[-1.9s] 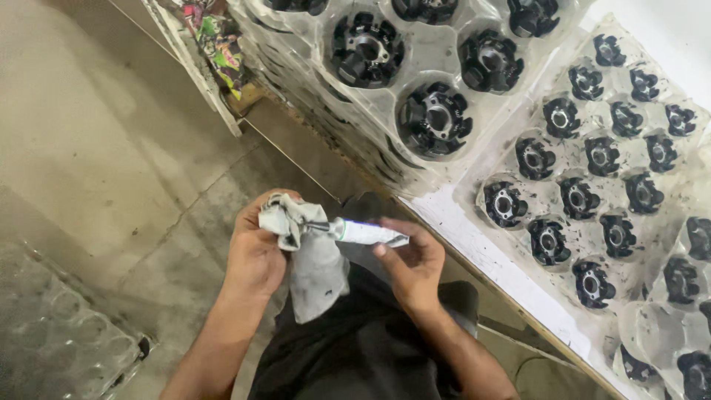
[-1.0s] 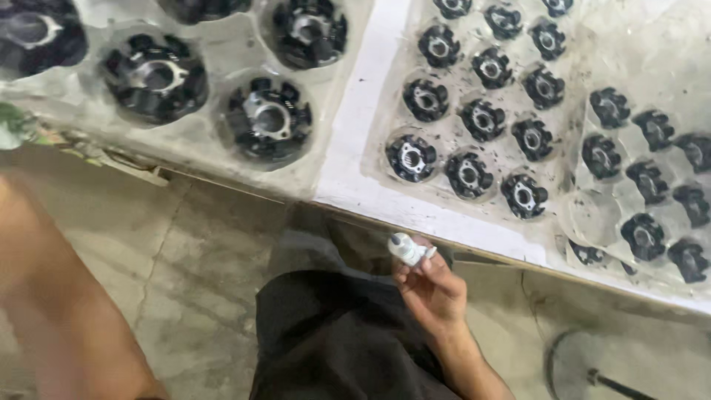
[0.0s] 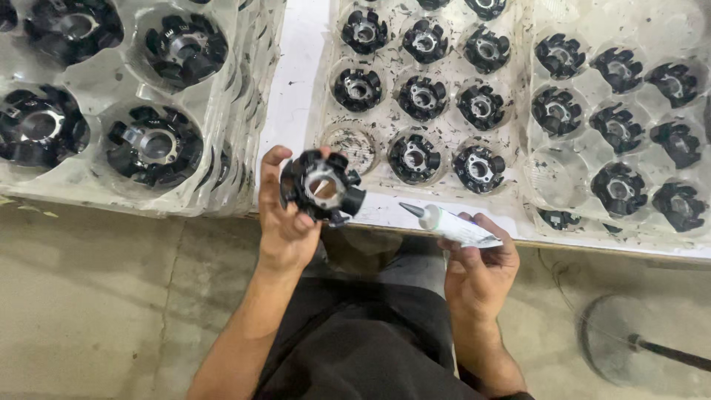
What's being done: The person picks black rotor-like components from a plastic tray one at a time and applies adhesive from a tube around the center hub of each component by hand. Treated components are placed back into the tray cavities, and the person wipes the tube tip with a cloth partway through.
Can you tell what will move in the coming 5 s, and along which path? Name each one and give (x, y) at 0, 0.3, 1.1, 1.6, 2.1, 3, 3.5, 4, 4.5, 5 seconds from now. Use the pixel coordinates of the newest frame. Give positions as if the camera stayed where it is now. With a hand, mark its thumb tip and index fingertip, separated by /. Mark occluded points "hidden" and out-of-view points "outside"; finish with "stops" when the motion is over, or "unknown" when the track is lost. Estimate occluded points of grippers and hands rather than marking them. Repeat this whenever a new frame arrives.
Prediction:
white and blue adhesive tube: (453, 227) (414, 216) (410, 201) (429, 195) (430, 199) (437, 210) (444, 198) (484, 183) (474, 194) (441, 235)
black rotor with metal hub: (322, 188) (323, 171) (342, 152) (369, 134) (365, 137) (360, 158) (347, 146) (354, 142) stops
black rotor with metal hub: (358, 89) (358, 89) (358, 89) (358, 89) (358, 89) (358, 89) (358, 89) (361, 88) (365, 132) (365, 164)
left hand: (305, 214)/(299, 152) (287, 162)/(323, 129) (319, 146)/(348, 129) (342, 121)/(376, 112) (329, 120)/(364, 110) (322, 138)/(358, 126) (308, 126)/(346, 116) (369, 104)/(356, 96) (353, 157)/(349, 101) (332, 158)/(370, 142)
right hand: (465, 246)/(480, 220) (427, 236)/(451, 216) (428, 216)/(441, 207) (441, 210)/(460, 210) (443, 215)/(462, 214) (453, 223)/(473, 225) (464, 216)/(487, 213) (509, 201)/(510, 185) (490, 213)/(504, 198) (447, 254)/(476, 255)

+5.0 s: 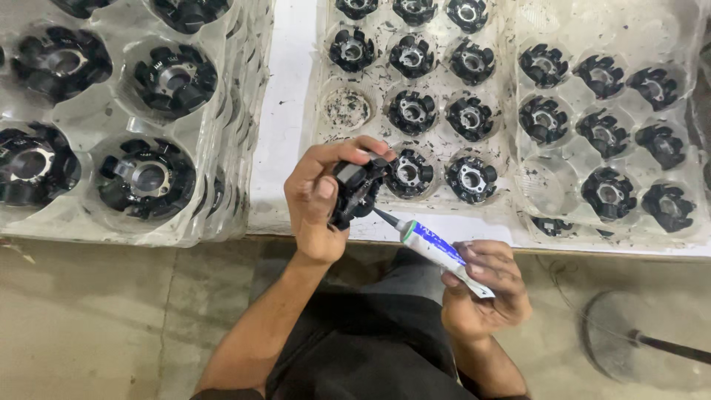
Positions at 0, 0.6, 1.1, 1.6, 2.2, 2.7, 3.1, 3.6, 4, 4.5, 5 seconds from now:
white and blue adhesive tube: (437, 250) (431, 253) (431, 254) (445, 254) (437, 250) (478, 235) (512, 248) (521, 234) (468, 242) (453, 275) (448, 274)
black rotor with metal hub: (358, 190) (363, 196) (361, 191) (353, 192) (352, 192) (324, 98) (348, 103) stops
black rotor with metal hub: (412, 112) (412, 112) (412, 112) (412, 112) (412, 112) (412, 112) (418, 112) (430, 128) (371, 153) (391, 197) (389, 196)
left hand: (325, 185)/(362, 165) (355, 194)/(379, 174) (341, 185)/(368, 169) (306, 182)/(344, 157) (310, 175)/(348, 157) (297, 81)/(314, 74) (386, 105)/(388, 101) (428, 145)/(409, 142) (329, 169)/(355, 112) (372, 216)/(392, 189) (377, 208)/(396, 180)
right hand: (444, 269)/(473, 269) (438, 266)/(465, 277) (438, 266)/(464, 279) (453, 268)/(484, 278) (443, 261)/(470, 273) (492, 256)/(523, 258) (531, 270)/(557, 269) (536, 257)/(556, 247) (478, 260)/(511, 258) (457, 291)/(488, 300) (448, 287)/(479, 299)

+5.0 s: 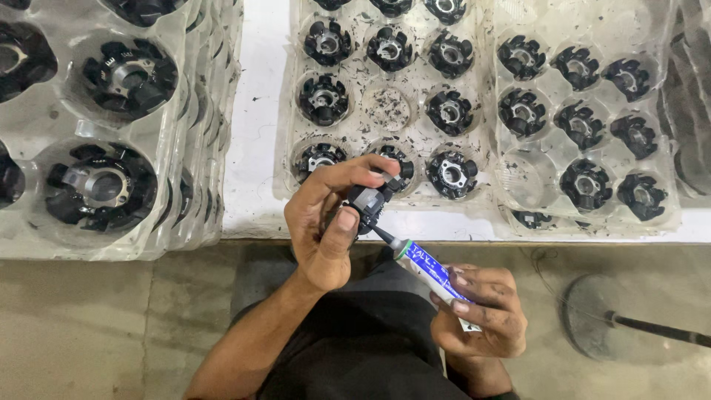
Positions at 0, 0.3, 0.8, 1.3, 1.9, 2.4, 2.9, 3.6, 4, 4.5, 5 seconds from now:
white and blue adhesive tube: (430, 273) (431, 275) (440, 270) (434, 262) (488, 259) (517, 250) (491, 241) (424, 266) (420, 260) (423, 263) (434, 264)
black rotor with metal hub: (361, 204) (363, 202) (350, 203) (353, 201) (378, 91) (390, 105) stops
black rotor with metal hub: (391, 167) (391, 167) (391, 167) (391, 167) (391, 167) (395, 167) (382, 216) (356, 201) (356, 208) (356, 203) (342, 205)
left hand: (353, 212)/(373, 182) (341, 207)/(365, 181) (301, 193)/(336, 164) (306, 184)/(345, 165) (366, 61)/(372, 62) (402, 179)/(382, 172) (371, 244)/(363, 190) (324, 195)/(360, 165) (334, 201)/(367, 172) (328, 194)/(364, 169) (294, 193)/(332, 162)
right hand: (431, 287)/(461, 298) (435, 286)/(464, 299) (445, 281)/(481, 297) (438, 272)/(470, 289) (497, 274)/(531, 286) (535, 269)/(561, 269) (501, 262)/(526, 251) (425, 279)/(458, 294) (423, 266)/(448, 285) (427, 269)/(452, 288) (443, 275)/(474, 293)

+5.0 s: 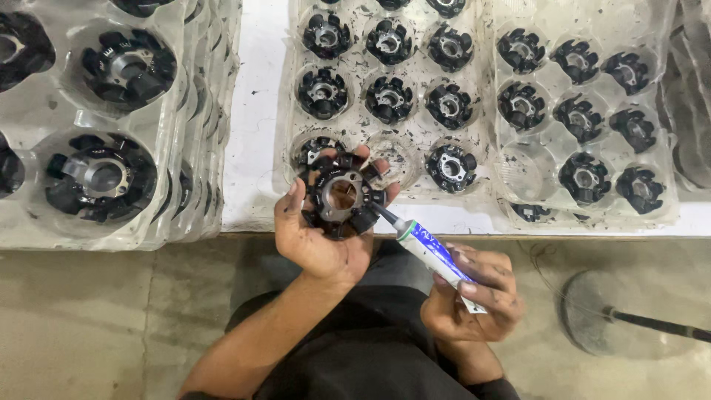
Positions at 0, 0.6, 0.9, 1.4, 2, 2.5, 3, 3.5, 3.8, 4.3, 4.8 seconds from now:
white and blue adhesive tube: (433, 254) (430, 258) (430, 253) (519, 269) (546, 258) (479, 240) (451, 271) (449, 275) (446, 274) (456, 269) (450, 265)
black rotor with metal hub: (342, 194) (349, 199) (349, 193) (393, 165) (389, 157) stops
black rotor with metal hub: (451, 168) (451, 168) (451, 168) (451, 168) (459, 176) (371, 166) (397, 201) (398, 204) (390, 204) (372, 199) (375, 203)
left hand: (293, 184)/(332, 153) (301, 181)/(344, 163) (303, 175)/(344, 160) (396, 142)/(403, 139) (475, 202)/(459, 172) (358, 201)/(352, 135) (371, 221)/(397, 182) (376, 215)/(406, 183) (370, 205)/(398, 182) (324, 188)/(364, 161) (328, 183)/(367, 166)
right hand: (442, 266)/(473, 283) (433, 266)/(466, 285) (439, 262)/(468, 276) (528, 285)/(564, 302) (560, 280)/(582, 279) (490, 258)/(519, 252) (453, 280)/(491, 294) (460, 282)/(483, 300) (455, 283)/(483, 303) (461, 276)/(499, 298) (454, 273)/(489, 293)

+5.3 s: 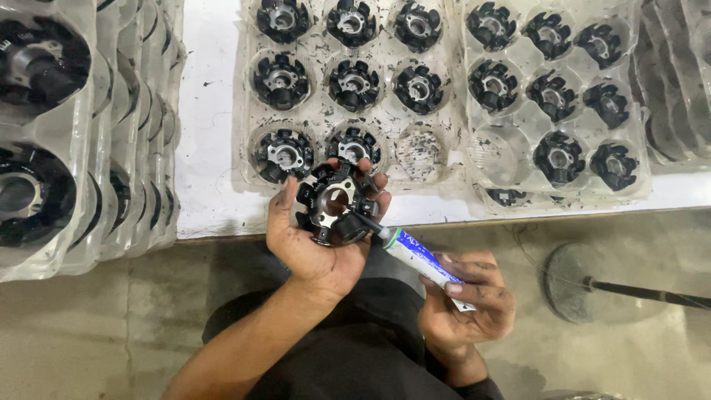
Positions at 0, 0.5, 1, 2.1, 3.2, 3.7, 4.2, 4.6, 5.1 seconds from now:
white and blue adhesive tube: (422, 260) (512, 261) (572, 291) (438, 256) (396, 281) (400, 279) (407, 264) (400, 262) (400, 257)
black rotor with metal hub: (336, 202) (418, 137) (422, 156) stops
black rotor with metal hub: (419, 89) (419, 89) (429, 90) (314, 168) (317, 224) (319, 221) (303, 205) (313, 206) (315, 202)
left hand: (285, 178)/(333, 162) (410, 101)/(424, 106) (435, 104)/(431, 92) (259, 155)/(316, 112) (276, 241)/(326, 199) (277, 220)/(325, 188) (247, 201)/(288, 164) (263, 191)/(304, 166) (266, 179)/(312, 162)
right hand: (425, 266)/(463, 283) (524, 279)/(557, 286) (583, 310)/(611, 318) (449, 268)/(478, 274) (401, 291)/(431, 308) (409, 290)/(433, 304) (412, 271)/(442, 288) (404, 264)/(434, 285) (411, 259)/(437, 280)

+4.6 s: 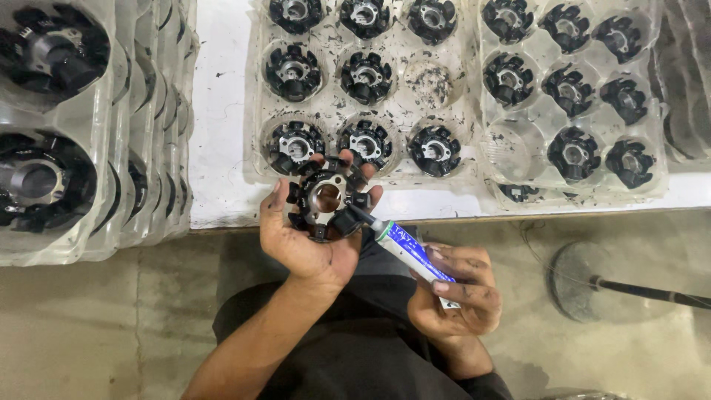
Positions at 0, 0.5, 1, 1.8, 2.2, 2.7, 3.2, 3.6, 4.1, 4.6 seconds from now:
white and blue adhesive tube: (412, 256) (412, 251) (501, 259) (508, 248) (497, 233) (445, 236) (424, 279) (415, 280) (420, 280) (417, 267)
black rotor with metal hub: (327, 198) (328, 194) (432, 67) (430, 79) stops
black rotor with metal hub: (295, 11) (295, 11) (295, 11) (299, 3) (365, 81) (315, 139) (339, 216) (339, 214) (333, 215) (333, 206)
left hand: (277, 182)/(318, 158) (280, 170)/(326, 154) (418, 34)/(420, 29) (324, 11)/outside (371, 83)/(347, 92) (274, 142)/(305, 85) (318, 224)/(355, 184) (322, 221)/(357, 186) (308, 208)/(343, 178) (286, 186)/(330, 163)
right hand: (416, 258)/(447, 279) (423, 253)/(449, 274) (509, 272)/(545, 292) (522, 264)/(549, 269) (509, 251)/(534, 246) (454, 256)/(487, 252) (424, 286)/(462, 307) (414, 291)/(444, 310) (418, 290)/(448, 306) (421, 275)/(451, 299)

